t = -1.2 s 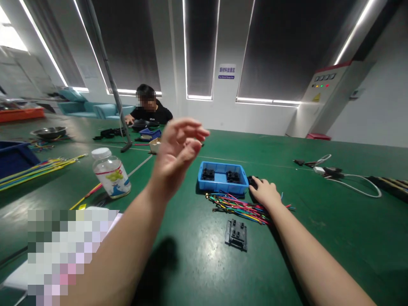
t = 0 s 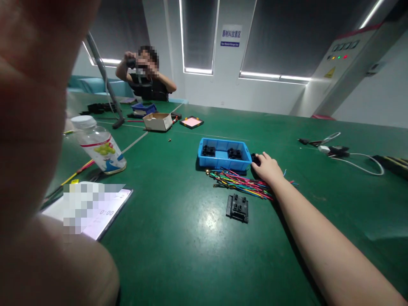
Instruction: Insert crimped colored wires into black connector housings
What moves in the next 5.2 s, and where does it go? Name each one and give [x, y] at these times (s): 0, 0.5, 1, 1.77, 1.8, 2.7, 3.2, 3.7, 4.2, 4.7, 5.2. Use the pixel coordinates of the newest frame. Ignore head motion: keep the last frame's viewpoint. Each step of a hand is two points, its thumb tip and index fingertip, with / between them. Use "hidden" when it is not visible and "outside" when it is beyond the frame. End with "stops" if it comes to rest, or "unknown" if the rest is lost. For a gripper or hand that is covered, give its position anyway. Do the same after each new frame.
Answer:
black connector housing: [256, 160] [256, 160] [256, 160] [255, 157] [255, 157] [234, 154] [222, 152] [222, 152] hidden hidden hidden
black connector housing: hidden hidden hidden hidden hidden hidden [263, 171] [268, 171] [230, 143] [217, 149] [214, 150]

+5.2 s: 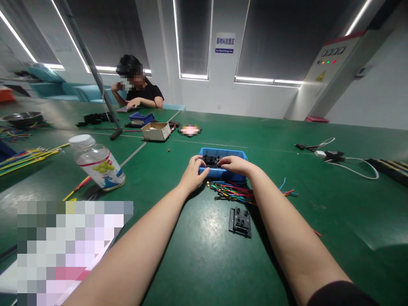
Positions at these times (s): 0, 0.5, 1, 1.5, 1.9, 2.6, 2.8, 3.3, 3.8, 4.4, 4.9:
black connector housing: [214, 161] [216, 161] [218, 160] [220, 162] [221, 160] [220, 162] [221, 162] [227, 161] stops
left hand: [208, 169]/[206, 168] [208, 169]/[206, 167] [208, 169]/[203, 171] [207, 169]/[202, 173] [207, 169]/[202, 173] [207, 169]/[206, 172] [208, 169]/[207, 171] [210, 169]/[211, 170] [212, 168]/[215, 157] [233, 212]/[235, 209] [227, 211]/[229, 209]
right hand: [222, 167]/[216, 166] [218, 164]/[218, 161] [222, 161]/[223, 156] [222, 163]/[222, 158] [226, 164]/[222, 158] [226, 162]/[222, 158] [230, 162]/[223, 163] [294, 156]/[282, 160] [256, 207]/[248, 201] [260, 202]/[254, 196] [257, 204]/[252, 197]

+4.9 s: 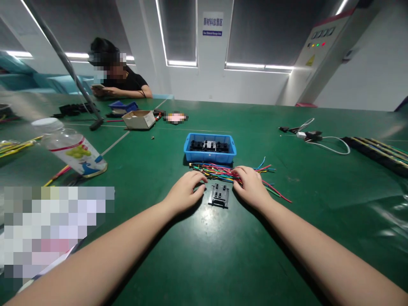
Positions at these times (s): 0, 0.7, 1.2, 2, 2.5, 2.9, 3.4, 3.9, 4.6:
blue crimped wire: hidden hidden hidden hidden [241, 150] [218, 170] [220, 180] [219, 184] [219, 192]
left hand: [205, 186]/[207, 185] [214, 208]/[221, 193] [206, 206]/[218, 192] [209, 203]/[219, 191] [209, 204]/[219, 192] [200, 173]/[198, 175] [207, 185]/[204, 182] [208, 188]/[208, 186] [212, 203]/[220, 186]
right hand: [235, 181]/[231, 175] [232, 174]/[231, 169] [235, 163]/[233, 165] [237, 161]/[235, 162] [247, 156]/[242, 154] [235, 171]/[232, 170] [236, 178]/[234, 178] [227, 185]/[226, 179] [221, 199]/[219, 198]

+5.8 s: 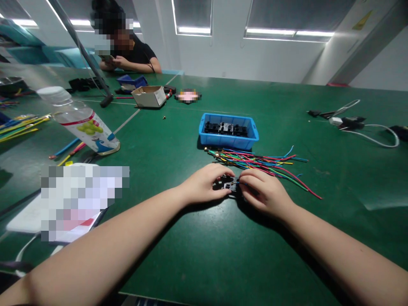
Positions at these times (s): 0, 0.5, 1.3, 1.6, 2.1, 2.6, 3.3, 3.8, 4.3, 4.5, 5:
left hand: [230, 192]/[235, 179] [227, 188]/[227, 183] [228, 188]/[229, 188] [228, 187]/[229, 187] [228, 187]/[228, 189] [228, 188]/[228, 188] [224, 186]/[229, 190] stops

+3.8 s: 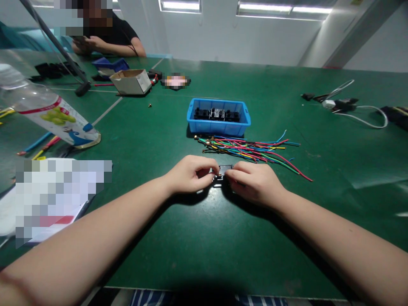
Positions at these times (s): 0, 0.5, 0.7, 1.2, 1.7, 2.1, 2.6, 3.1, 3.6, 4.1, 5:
left hand: [212, 175]/[217, 179] [213, 175]/[217, 178] [213, 175]/[217, 177] [214, 174]/[217, 177] [217, 172]/[218, 171] [221, 174]/[220, 166] [221, 176]/[221, 169] [222, 176]/[221, 171] [223, 176]/[220, 172] [223, 175]/[220, 172] [219, 165]/[217, 169]

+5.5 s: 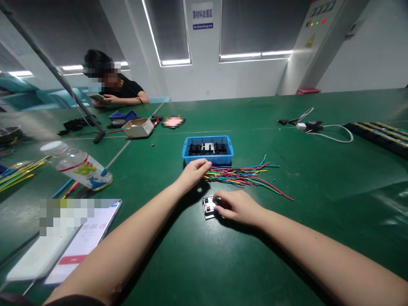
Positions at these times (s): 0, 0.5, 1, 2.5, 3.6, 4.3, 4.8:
blue plastic bin: [208, 150] [208, 150] [208, 156] [213, 169] stops
black connector housing: [211, 207] [210, 205] [208, 206] [210, 213] [214, 213] stops
left hand: [212, 164]/[208, 174] [198, 162]/[200, 154] [193, 165]/[200, 163] [196, 183]/[201, 175] [211, 210]/[214, 207] [211, 215]/[216, 207] [211, 216]/[216, 207]
right hand: [215, 209]/[213, 204] [215, 210]/[213, 205] [215, 210]/[213, 205] [217, 218]/[215, 214] [218, 220]/[216, 214] [219, 221]/[216, 216] [222, 221]/[216, 215]

